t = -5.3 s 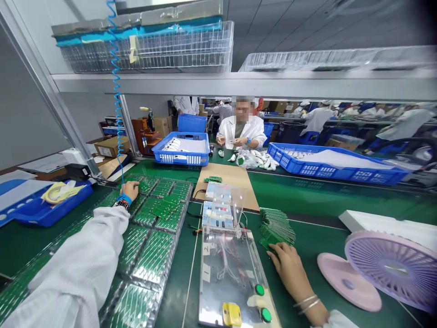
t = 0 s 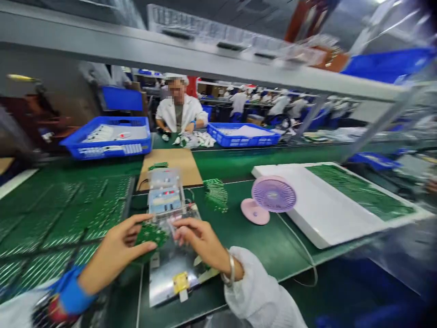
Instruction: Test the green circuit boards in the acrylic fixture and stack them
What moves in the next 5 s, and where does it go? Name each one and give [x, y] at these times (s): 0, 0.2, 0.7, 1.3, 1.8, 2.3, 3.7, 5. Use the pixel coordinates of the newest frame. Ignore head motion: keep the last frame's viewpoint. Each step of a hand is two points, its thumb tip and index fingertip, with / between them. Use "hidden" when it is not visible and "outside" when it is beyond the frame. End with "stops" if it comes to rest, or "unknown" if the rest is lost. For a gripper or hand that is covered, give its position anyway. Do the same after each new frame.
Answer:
green circuit board: [153, 237] [155, 249] [166, 248] [170, 230] stops
left hand: [155, 245]/[152, 221] [163, 247]/[161, 220] [161, 236]/[160, 223] [156, 238]/[157, 224] [158, 238]/[159, 229] stops
right hand: [180, 230]/[171, 227] [175, 244]/[169, 227] [177, 239]/[172, 227] [179, 226]/[178, 219] [179, 234]/[176, 221] stops

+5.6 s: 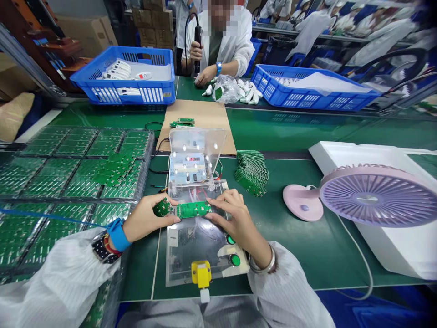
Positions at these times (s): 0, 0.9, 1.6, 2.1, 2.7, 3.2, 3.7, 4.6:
green circuit board: [163, 209] [164, 209] [164, 207] [164, 209] [164, 211] [164, 210] [163, 210] [175, 235]
left hand: [180, 218]/[177, 207] [181, 216]/[180, 206] [181, 215]/[178, 199] [181, 216]/[180, 197] [181, 218]/[179, 207] [182, 217]/[179, 206] [181, 218]/[179, 199] [189, 246]/[193, 206]
right hand: [206, 216]/[203, 201] [207, 218]/[206, 201] [214, 217]/[211, 199] [206, 217]/[203, 199] [206, 218]/[203, 202] [209, 218]/[205, 200] [210, 219]/[206, 202] [195, 252]/[187, 216]

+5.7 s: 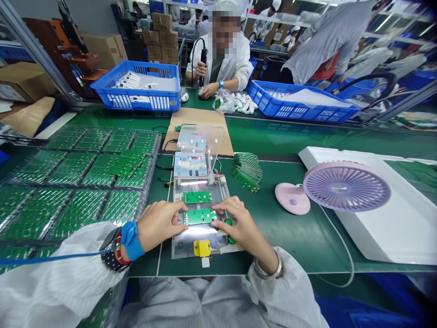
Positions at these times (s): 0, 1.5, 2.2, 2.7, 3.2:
clear acrylic fixture lid: [199, 150] [199, 168] [198, 208] stops
left hand: [186, 227]/[186, 214] [174, 193]/[168, 197] [181, 200]/[177, 201] [177, 190]/[177, 190] [168, 183]/[170, 181]
right hand: [212, 222]/[211, 210] [223, 172]/[214, 164] [221, 248]/[211, 241] [228, 227]/[213, 221] [197, 170]/[196, 143]

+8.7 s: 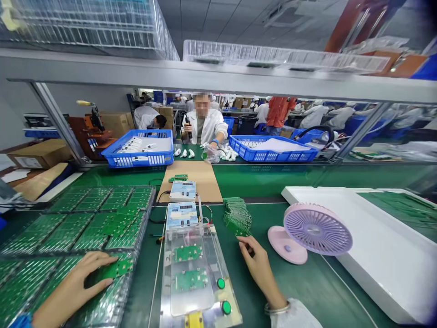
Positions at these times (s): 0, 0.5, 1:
left hand: [110, 277]/[116, 261] [101, 262]/[101, 262] [94, 260]/[93, 260]

